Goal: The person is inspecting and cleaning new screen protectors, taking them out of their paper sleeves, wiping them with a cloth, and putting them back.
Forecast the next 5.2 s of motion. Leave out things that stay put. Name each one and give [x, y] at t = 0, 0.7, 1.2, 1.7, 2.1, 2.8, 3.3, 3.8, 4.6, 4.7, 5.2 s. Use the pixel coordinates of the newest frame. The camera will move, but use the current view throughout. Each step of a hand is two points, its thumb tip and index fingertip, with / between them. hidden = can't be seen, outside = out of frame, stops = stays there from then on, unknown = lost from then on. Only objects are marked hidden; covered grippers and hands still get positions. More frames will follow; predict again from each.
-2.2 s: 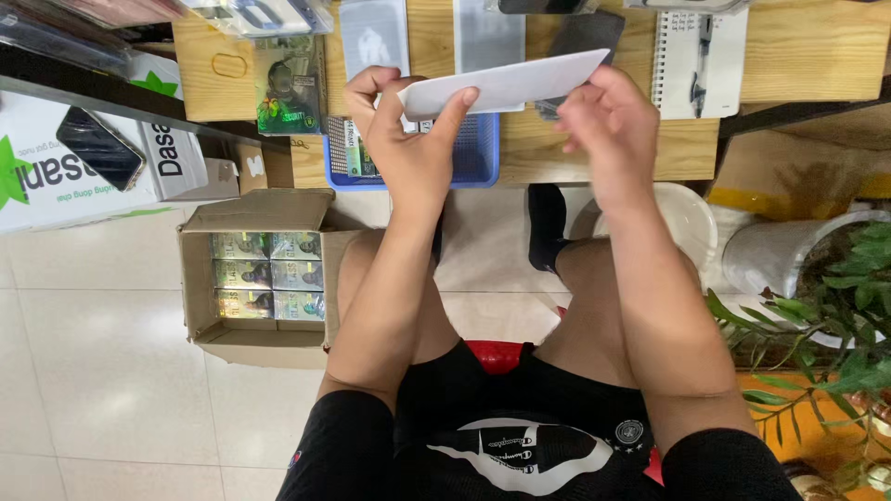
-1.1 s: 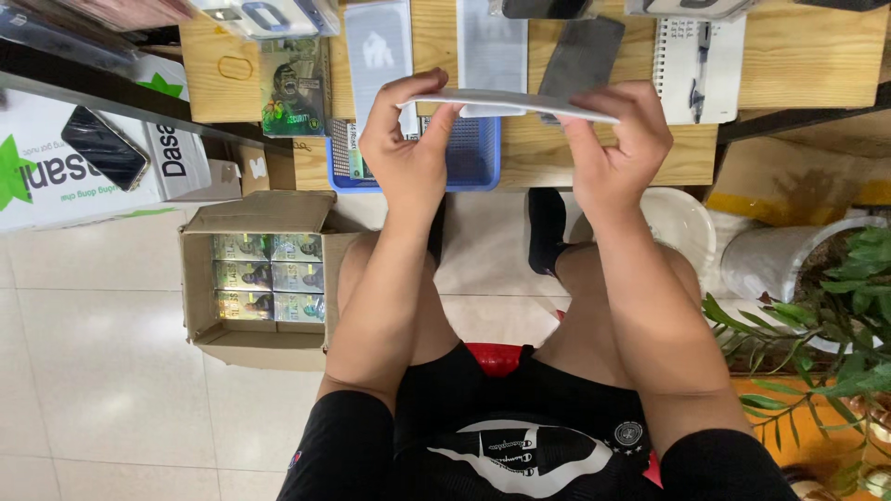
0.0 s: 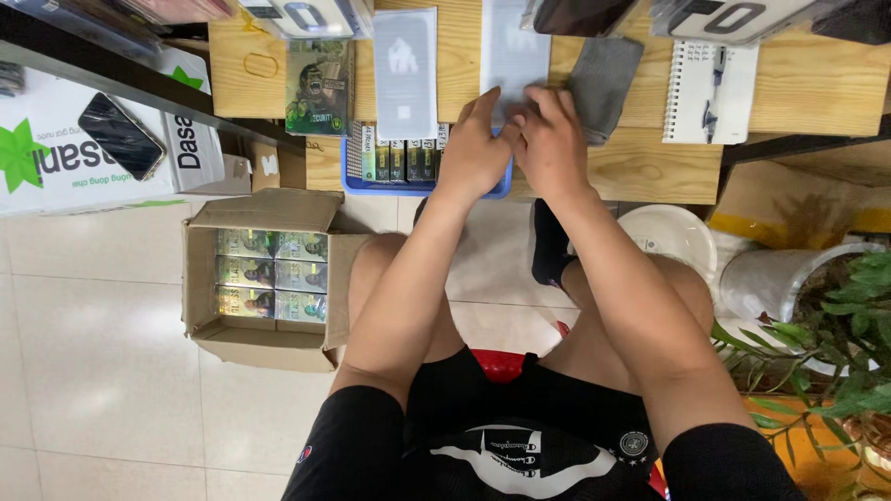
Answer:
white paper sleeve: [405, 72] [405, 72] [403, 66] [403, 57] [459, 113] [503, 141] [517, 149] [598, 218] [589, 253] [585, 253] [565, 275]
black gorilla-print screen protector: hidden hidden hidden hidden hidden [498, 56] [508, 54] [611, 142] [697, 136] [665, 152] [574, 199]
left hand: [511, 121]/[497, 88] [437, 97]/[416, 78] [414, 107]/[366, 51] [389, 103]/[349, 53] [452, 140]/[450, 121] [479, 80]/[539, 111] [485, 98]/[557, 126] [575, 173]/[601, 193] [591, 208]/[635, 235] [579, 189]/[628, 217] [536, 135]/[617, 190]
right hand: [516, 118]/[524, 120] [547, 187]/[511, 136] [532, 106]/[521, 95] [525, 109]/[519, 101] [469, 173]/[469, 187] [478, 190]/[479, 196] [520, 217]/[522, 224] [668, 171]/[590, 94] [826, 98]/[780, 30] [783, 105]/[724, 47] [660, 137]/[608, 92]

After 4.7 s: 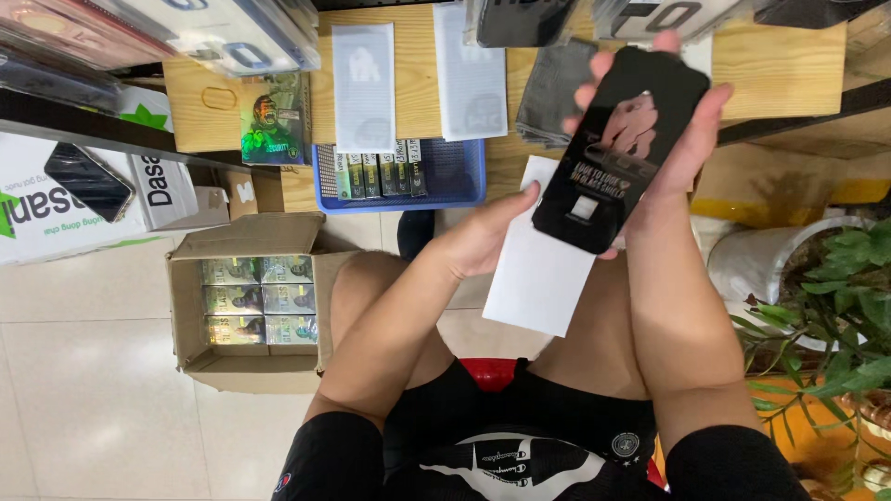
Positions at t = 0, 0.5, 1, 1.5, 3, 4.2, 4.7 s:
white paper sleeve: [542, 262] [517, 292] [503, 275] [484, 259] [482, 263] [456, 254] [419, 243]
black gorilla-print screen protector: [621, 149] [531, 206] [519, 190] [495, 176] [503, 182] [485, 172] [424, 136]
left hand: [539, 193]/[592, 216] [485, 145]/[572, 194] [475, 150]/[559, 158] [450, 136]/[513, 156] [463, 140]/[537, 159] [446, 128]/[517, 133] [361, 103]/[451, 95]
right hand: [728, 93]/[665, 40] [607, 138]/[553, 96] [571, 189]/[559, 103] [520, 222]/[492, 148] [539, 202]/[538, 115] [491, 224]/[471, 141] [439, 286]/[401, 227]

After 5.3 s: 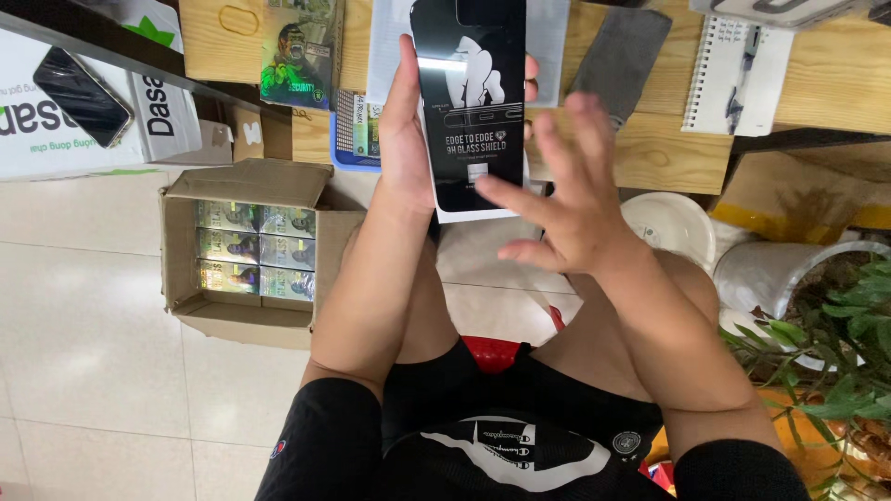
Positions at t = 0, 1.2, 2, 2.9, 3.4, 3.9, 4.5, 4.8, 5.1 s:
white paper sleeve: [471, 216] [505, 237] [571, 302] [579, 311] [504, 158] [531, 164] [537, 123] [488, 250] [501, 218]
black gorilla-print screen protector: [473, 103] [537, 146] [568, 202] [571, 223] [570, 191] [579, 181] [561, 187] [520, 144] [480, 115]
left hand: [403, 44]/[513, 51] [489, 87]/[564, 117] [509, 127]/[618, 196] [512, 158]/[607, 188] [508, 209]/[585, 135] [558, 202]/[573, 108] [549, 134]/[601, 138] [477, 81]/[559, 81] [412, 51]/[523, 67]
right hand: [508, 250]/[487, 164] [570, 205]/[558, 119] [610, 168]/[602, 70] [584, 134]/[566, 88] [594, 111]/[602, 58] [580, 124]/[570, 77] [584, 210]/[583, 112] [507, 269]/[473, 182] [500, 302]/[451, 231]

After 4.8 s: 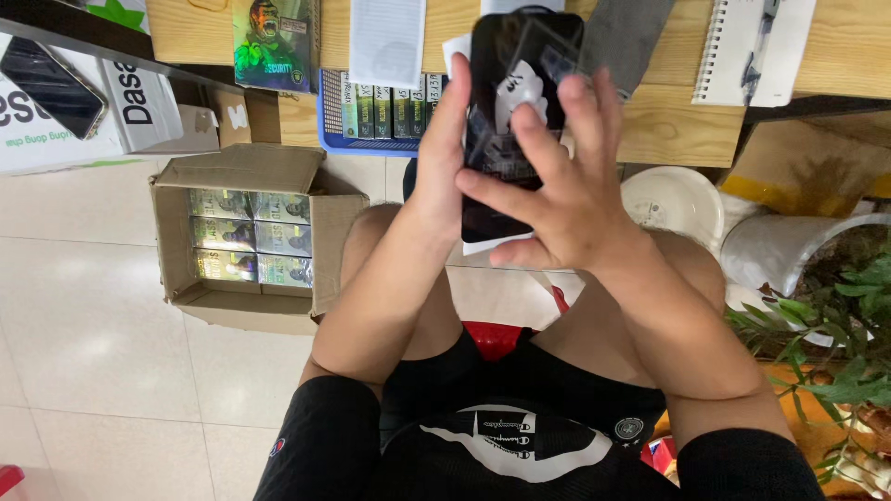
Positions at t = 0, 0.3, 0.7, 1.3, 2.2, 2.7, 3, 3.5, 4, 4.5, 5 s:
white paper sleeve: [480, 245] [494, 209] [465, 220] [489, 199] [521, 186] [514, 179] [511, 176] [524, 201] [546, 276] [535, 301] [535, 288]
black gorilla-print screen protector: [512, 128] [468, 96] [471, 104] [471, 101] [497, 100] [485, 97] [464, 96] [486, 100] [538, 150] [551, 177] [541, 165]
left hand: [463, 57]/[555, 55] [389, 24]/[514, 40] [402, 42]/[486, 50] [402, 50]/[489, 37] [420, 63]/[520, 60] [410, 57]/[505, 50] [399, 50]/[489, 37] [401, 39]/[522, 25] [494, 55]/[583, 78] [532, 79]/[608, 115] [518, 70]/[588, 107]
right hand: [501, 263]/[462, 171] [494, 299]/[441, 224] [493, 283]/[452, 207] [522, 265]/[486, 186] [542, 225]/[537, 149] [545, 214]/[541, 139] [674, 110]/[653, 76] [650, 130]/[646, 135] [645, 161]/[663, 44] [632, 210]/[649, 78] [598, 274]/[575, 150]

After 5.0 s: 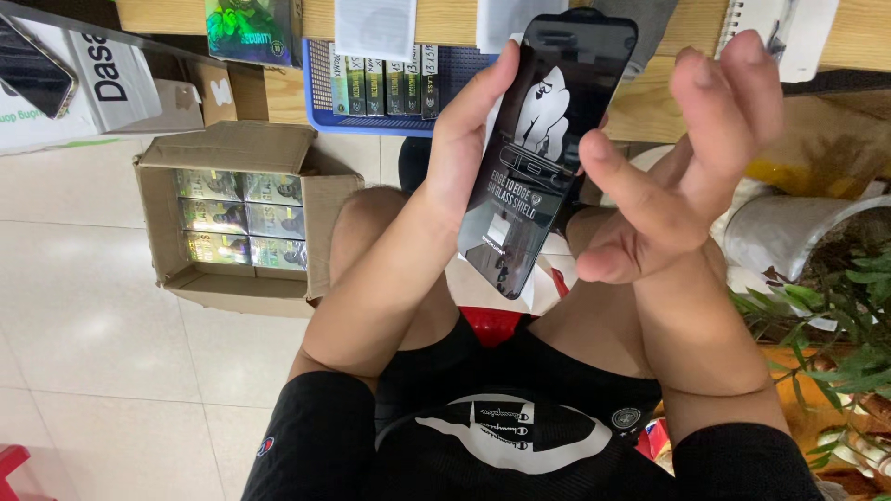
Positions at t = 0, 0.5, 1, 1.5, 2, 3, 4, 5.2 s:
white paper sleeve: [532, 287] [504, 237] [526, 219] [571, 225] [515, 127] [505, 141] [488, 143] [493, 106]
black gorilla-print screen protector: [540, 153] [487, 118] [492, 96] [539, 122] [503, 105] [512, 133] [521, 128] [456, 81]
left hand: [515, 46]/[592, 89] [464, 4]/[540, 48] outside [470, 22]/[590, 34] [484, 28]/[551, 29] [527, 53]/[558, 83] [520, 29]/outside outside
right hand: [599, 275]/[578, 138] [493, 418]/[453, 302] [673, 146]/[650, 107] [653, 85]/[647, 69] [702, 62]/[653, 42] [579, 103]/[555, 18] [588, 174]/[530, 74] [715, 74]/[630, 51]

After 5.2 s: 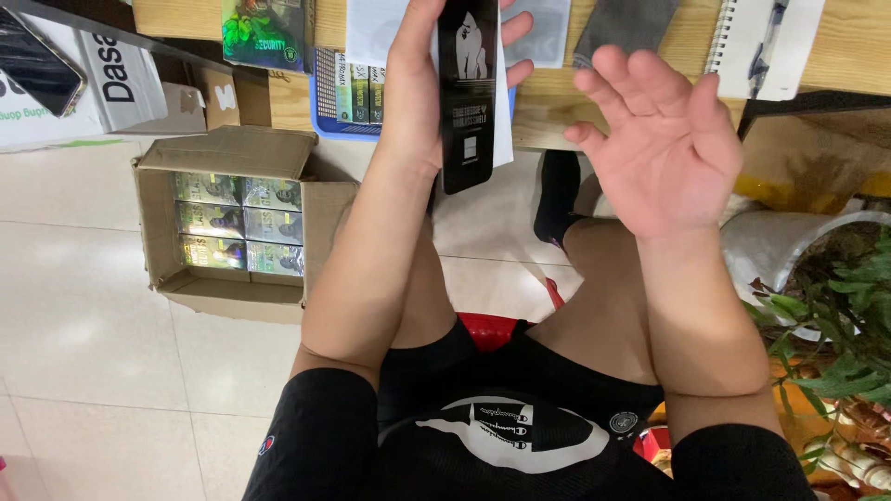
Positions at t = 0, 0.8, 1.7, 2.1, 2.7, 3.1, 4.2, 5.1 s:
white paper sleeve: [503, 111] [515, 45] [503, 100] [500, 88] [535, 88] [576, 43] [474, 87] [557, 37]
black gorilla-print screen protector: [468, 86] [538, 97] [627, 106] [654, 99] [657, 106] [638, 82] [533, 74] [582, 99]
gray cleaning cloth: [624, 25] [624, 25] [624, 25] [624, 25] [624, 25] [624, 27] [624, 30] [714, 46]
left hand: outside [539, 44]/outside [465, 14]/outside [454, 3]/outside [510, 14]/[533, 42] [583, 79]/[595, 46] [478, 34]/[588, 28] [554, 75]/[614, 62]
right hand: [712, 85]/[635, 62] [514, 138]/[595, 21] [723, 69]/[638, 45] [780, 48]/[629, 27] [774, 83]/[647, 16] [691, 112]/[678, 7] [641, 17]/[660, 4] [682, 79]/[726, 69]

